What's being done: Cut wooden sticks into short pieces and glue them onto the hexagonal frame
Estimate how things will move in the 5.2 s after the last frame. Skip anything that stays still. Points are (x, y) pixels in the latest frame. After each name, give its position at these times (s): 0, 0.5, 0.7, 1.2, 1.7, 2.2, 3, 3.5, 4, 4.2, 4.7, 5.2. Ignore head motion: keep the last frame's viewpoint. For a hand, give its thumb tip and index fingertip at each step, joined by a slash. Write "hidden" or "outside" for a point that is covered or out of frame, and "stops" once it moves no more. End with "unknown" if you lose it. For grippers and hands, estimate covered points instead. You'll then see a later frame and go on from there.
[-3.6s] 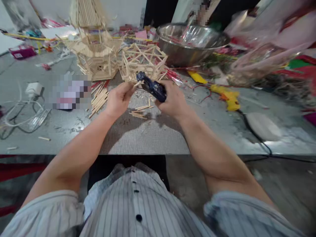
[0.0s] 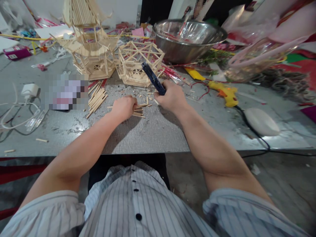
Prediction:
blue cutting shears: (155, 79) (159, 75) (170, 69) (170, 71) (169, 72) (155, 81) (179, 63) (168, 72) (168, 71) (167, 71) (169, 70) (173, 70)
long wooden stick: (123, 106) (128, 105) (135, 99) (135, 105) (134, 107) (130, 99) (129, 99) (134, 107) (142, 112) (143, 113) (141, 113) (136, 109)
short wooden stick piece: hidden hidden (143, 94) (144, 96) (145, 95) (137, 92) (137, 89) (144, 93) (145, 96) stops
left hand: (134, 106)/(135, 107) (135, 104)/(135, 105) (138, 99)/(137, 103) (141, 100)/(140, 104) (143, 101)/(142, 107) (134, 99)/(133, 103) (136, 95)/(136, 101) (145, 99)/(143, 105) (149, 104)/(147, 109) (151, 105)/(146, 111) (151, 106)/(144, 112) (151, 101)/(136, 113)
right hand: (155, 94)/(155, 89) (155, 92)/(156, 90) (149, 90)/(154, 89) (147, 94)/(152, 90) (144, 95)/(151, 91) (153, 93)/(158, 87) (160, 81)/(166, 80) (144, 92)/(151, 91) (143, 95)/(149, 92) (142, 96)/(148, 93) (145, 95)/(149, 91) (144, 94)/(151, 89)

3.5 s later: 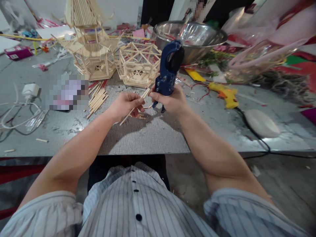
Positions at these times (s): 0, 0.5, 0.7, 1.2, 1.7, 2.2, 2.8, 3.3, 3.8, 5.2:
blue cutting shears: (168, 73) (168, 73) (167, 73) (170, 72) (173, 72) (172, 72) (155, 82) (150, 86) stops
long wooden stick: (134, 108) (142, 113) (143, 113) (141, 113) (136, 109) (136, 107) (128, 89) (128, 91) (129, 91) (130, 96)
short wooden stick piece: (145, 93) (145, 97) (145, 97) (145, 96) (147, 96) (147, 96) (136, 82) hidden hidden hidden
left hand: (145, 100)/(143, 106) (149, 105)/(147, 110) (151, 106)/(146, 112) (151, 107)/(144, 113) (151, 102)/(136, 113) (150, 99)/(147, 106) (133, 87)/(133, 91) (135, 88)/(135, 92) (134, 90)/(135, 95) (135, 91)/(136, 98)
right hand: (144, 92)/(151, 92) (144, 96)/(150, 93) (142, 97)/(149, 94) (145, 96)/(149, 92) (145, 95)/(151, 90) (144, 95)/(151, 92) (157, 97)/(155, 85) (155, 97)/(152, 84) (157, 98)/(154, 85) (157, 97)/(156, 90)

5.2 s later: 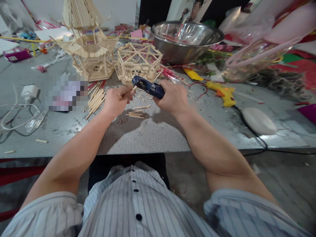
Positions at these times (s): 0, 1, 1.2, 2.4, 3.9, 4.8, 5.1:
blue cutting shears: (149, 88) (147, 88) (147, 88) (162, 73) (154, 80) (142, 100) (220, 53)
long wooden stick: (128, 96) (129, 94) (128, 95) (127, 103) (146, 105) (147, 87) (148, 81)
left hand: (134, 91)/(135, 98) (134, 92)/(131, 101) (133, 92)/(130, 102) (136, 91)/(134, 97) (144, 96)/(136, 100) (134, 103)/(132, 106) (130, 95)/(131, 100)
right hand: (155, 97)/(154, 90) (154, 96)/(154, 92) (153, 96)/(153, 92) (151, 88)/(158, 90) (140, 101)/(144, 100) (145, 107)/(143, 104) (144, 90)/(145, 86)

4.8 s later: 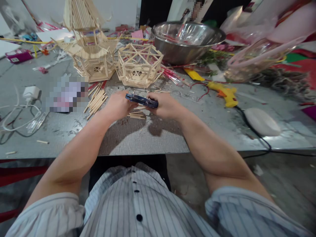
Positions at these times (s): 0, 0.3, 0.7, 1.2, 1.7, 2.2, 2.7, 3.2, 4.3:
blue cutting shears: (143, 101) (223, 54) (184, 68) (183, 67) (180, 66) (170, 72) (168, 71) (153, 79) (145, 87)
long wooden stick: (148, 88) (149, 81) (160, 72) (163, 70) (162, 74) (156, 78) (149, 71) (129, 64) (133, 70)
short wooden stick piece: (135, 92) (135, 92) (144, 90) (147, 93) (148, 96) (146, 99) (140, 93) (127, 85) hidden
left hand: (135, 104)/(133, 107) (131, 96)/(132, 101) (142, 95)/(142, 100) (147, 99)/(147, 102) (149, 100)/(148, 105) (151, 103)/(147, 107) (145, 97)/(141, 102) (132, 88)/(132, 92) (140, 91)/(138, 96)
right hand: (146, 108)/(144, 105) (145, 91)/(146, 87) (151, 82)/(153, 86) (147, 86)/(151, 88) (145, 88)/(152, 92) (143, 92)/(151, 94) (147, 88)/(153, 89) (150, 96)/(153, 82) (134, 103)/(144, 85)

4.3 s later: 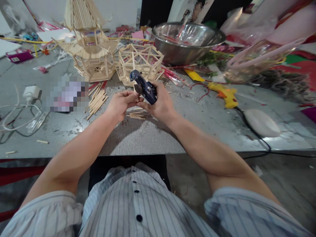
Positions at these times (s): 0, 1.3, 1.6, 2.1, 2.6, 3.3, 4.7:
blue cutting shears: (145, 88) (149, 85) (145, 89) (144, 90) (144, 90) (144, 91) (143, 94)
long wooden stick: (133, 70) (138, 64) (145, 67) (149, 69) (150, 69) (148, 69) (144, 76)
left hand: (140, 92)/(138, 96) (129, 92)/(128, 96) (130, 93)/(129, 97) (131, 92)/(132, 95) (130, 93)/(131, 96) (129, 93)/(130, 97) (131, 98)/(129, 103)
right hand: (134, 103)/(145, 85) (153, 102)/(152, 88) (149, 103)/(149, 90) (150, 105)/(148, 90) (152, 105)/(151, 92) (151, 103)/(152, 96) (149, 105)/(150, 104)

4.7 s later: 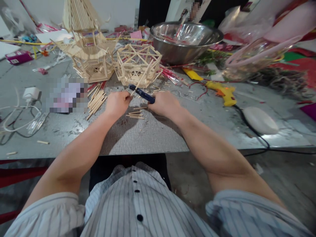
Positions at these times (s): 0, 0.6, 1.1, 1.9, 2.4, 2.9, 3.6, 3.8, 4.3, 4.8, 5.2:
blue cutting shears: (143, 94) (150, 104) (150, 104) (143, 90) (140, 97) (145, 101) (172, 73) (174, 72) (180, 70) (180, 72) (177, 73)
long wooden stick: (143, 76) (147, 86) hidden hidden hidden hidden (148, 91) (148, 97) (150, 98) (150, 98) (149, 96)
short wooden stick piece: hidden hidden hidden (129, 94) (122, 89) (128, 92) (139, 98) (142, 100) stops
left hand: (130, 98)/(129, 103) (133, 105)/(132, 110) (131, 104)/(129, 110) (128, 99)/(127, 103) (123, 93)/(124, 96) unknown
right hand: (148, 105)/(150, 104) (142, 110)/(156, 116) (142, 111)/(155, 114) (150, 99)/(148, 91) (153, 103)/(148, 97) (153, 106)/(146, 101) (151, 88)/(155, 86) stops

